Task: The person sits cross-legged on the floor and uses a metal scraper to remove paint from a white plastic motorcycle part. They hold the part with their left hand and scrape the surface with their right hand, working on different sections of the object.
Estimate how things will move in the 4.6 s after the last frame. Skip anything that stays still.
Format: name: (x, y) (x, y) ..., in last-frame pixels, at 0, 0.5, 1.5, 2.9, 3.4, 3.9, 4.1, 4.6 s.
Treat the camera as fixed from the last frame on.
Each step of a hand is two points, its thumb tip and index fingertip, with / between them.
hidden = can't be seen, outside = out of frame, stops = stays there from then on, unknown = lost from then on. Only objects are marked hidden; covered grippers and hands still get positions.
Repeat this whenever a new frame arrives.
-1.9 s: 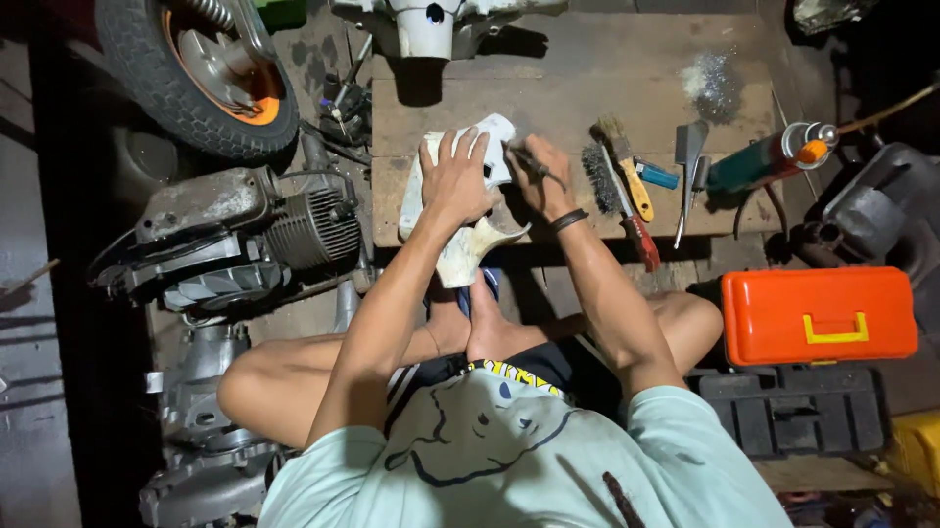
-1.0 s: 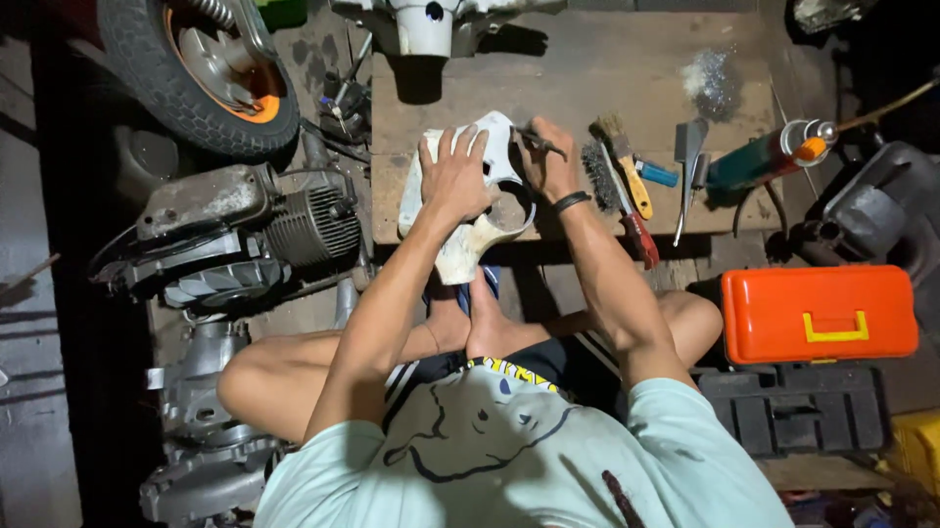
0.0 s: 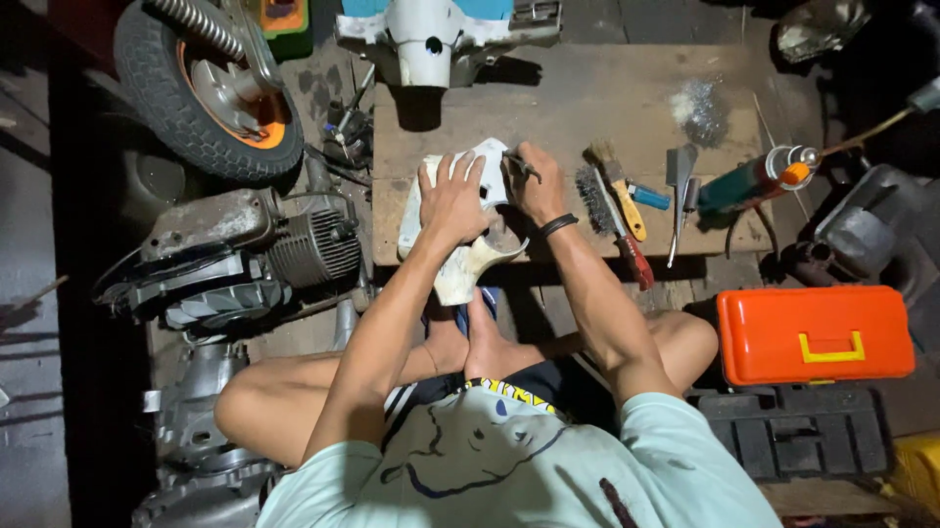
white plastic motorcycle cover: (464, 254) (463, 251) (463, 253) (464, 254) (462, 255) (461, 223) (459, 218) (474, 193)
flat metal scraper: (521, 166) (519, 161) (522, 150) (530, 154) (543, 151) (570, 176) (591, 180) (601, 176)
left hand: (495, 216)/(481, 161) (496, 211)/(480, 159) (494, 211)/(480, 160) (495, 213)/(480, 161) (494, 210)/(480, 161) (487, 197)/(485, 158) (483, 192)/(479, 154) (451, 145)/(484, 122)
right hand: (509, 157)/(513, 163) (513, 158)/(510, 154) (506, 152)/(514, 150) (508, 154)/(519, 155) (511, 150)/(530, 140) (537, 165)/(567, 158) (557, 157)/(589, 152) (578, 158)/(582, 157)

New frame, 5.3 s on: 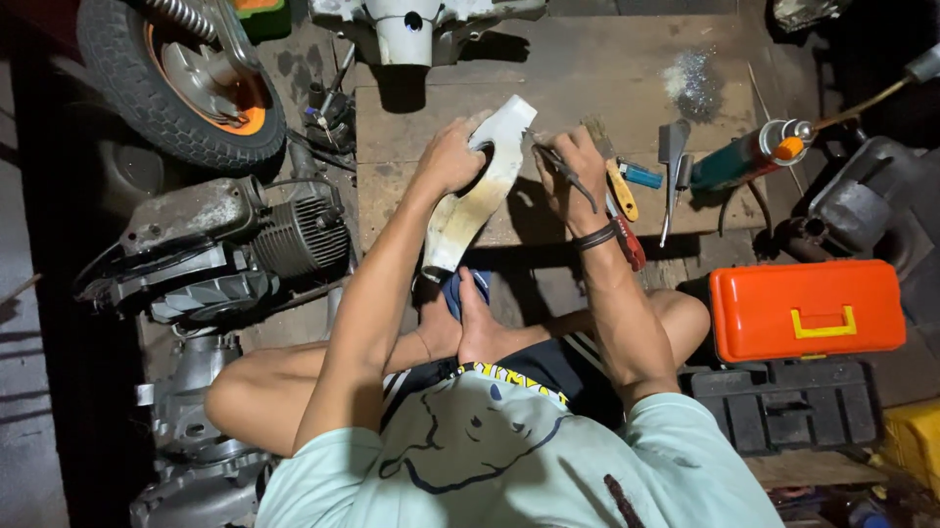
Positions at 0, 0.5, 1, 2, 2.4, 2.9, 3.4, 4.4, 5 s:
flat metal scraper: (562, 169) (544, 151) (564, 156) (577, 151) (605, 112) (589, 95) (565, 136) (540, 138) (537, 138)
right hand: (537, 145)/(543, 148) (521, 132)/(528, 135) (540, 141)/(543, 133) (551, 130)/(556, 121) (562, 124)/(570, 114) (567, 137)/(569, 106) (542, 127)/(537, 126) (538, 139)/(530, 118) (536, 128)/(523, 118)

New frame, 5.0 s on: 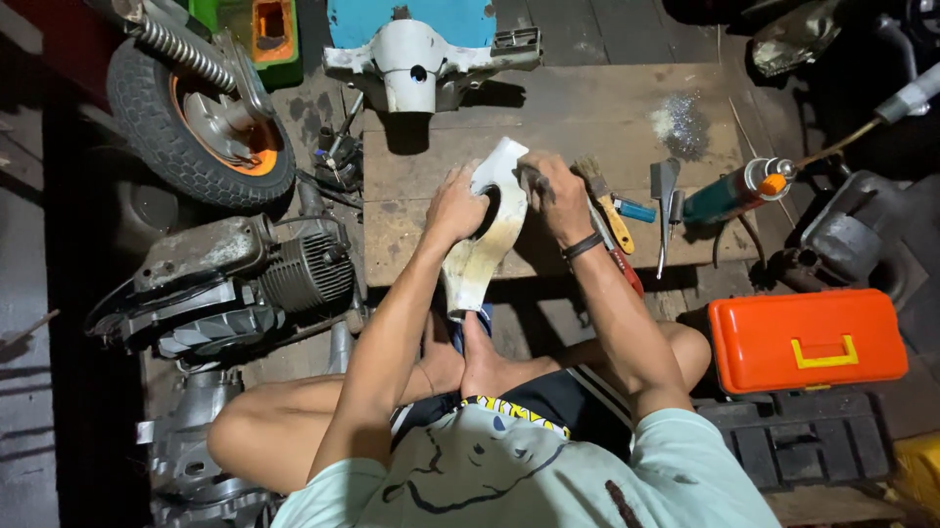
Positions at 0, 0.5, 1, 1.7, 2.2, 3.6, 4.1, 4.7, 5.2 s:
flat metal scraper: (535, 179) (534, 177) (536, 174) (527, 169) (527, 166) (521, 168) stops
right hand: (533, 170)/(521, 161) (528, 170)/(527, 173) (525, 174)/(530, 176) (531, 165)/(532, 162) (526, 165)/(529, 159) (523, 162)/(525, 155) (521, 164)/(525, 158) (520, 155)/(525, 151) (519, 154)/(527, 154)

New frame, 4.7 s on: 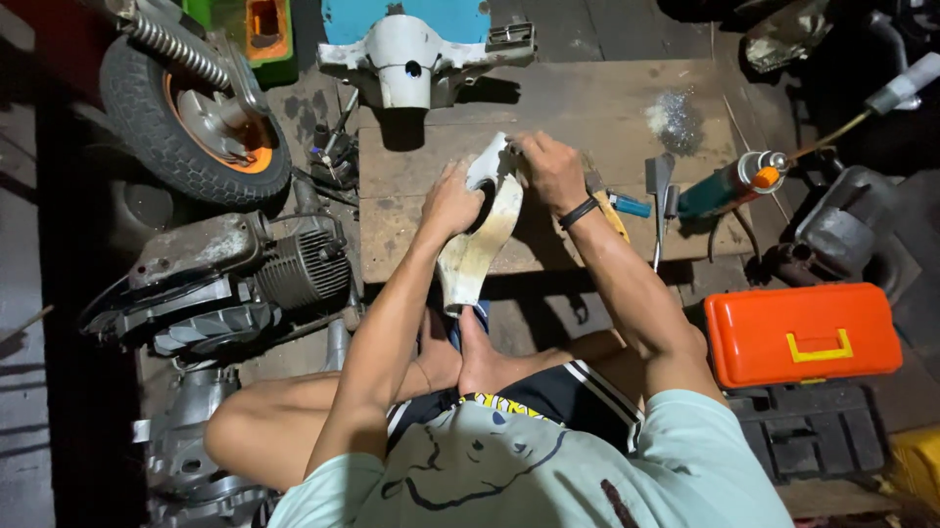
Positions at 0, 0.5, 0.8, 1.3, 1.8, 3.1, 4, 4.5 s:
right hand: (514, 148)/(519, 145) (513, 147)/(521, 148) (510, 149)/(519, 148) (512, 150)/(519, 148) (511, 148)/(521, 150) (514, 143)/(529, 145) (501, 155)/(515, 148) (491, 169)/(500, 157)

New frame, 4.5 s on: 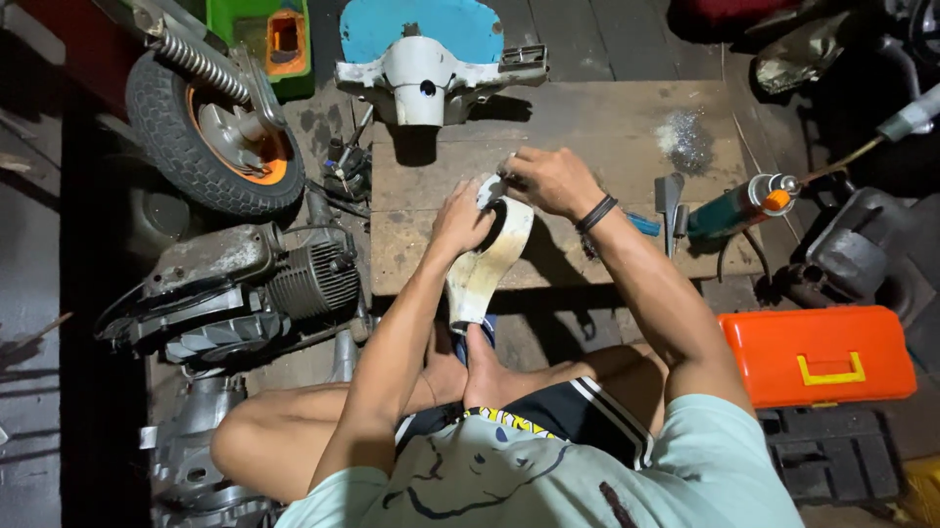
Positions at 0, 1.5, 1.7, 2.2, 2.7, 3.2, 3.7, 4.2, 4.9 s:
right hand: (501, 186)/(511, 175) (512, 174)/(511, 170) (516, 175)/(515, 169) (514, 183)/(507, 173) (512, 171)/(518, 166) (515, 161)/(527, 159) (514, 185)/(514, 175) (522, 180)/(522, 174) (531, 169)/(536, 172)

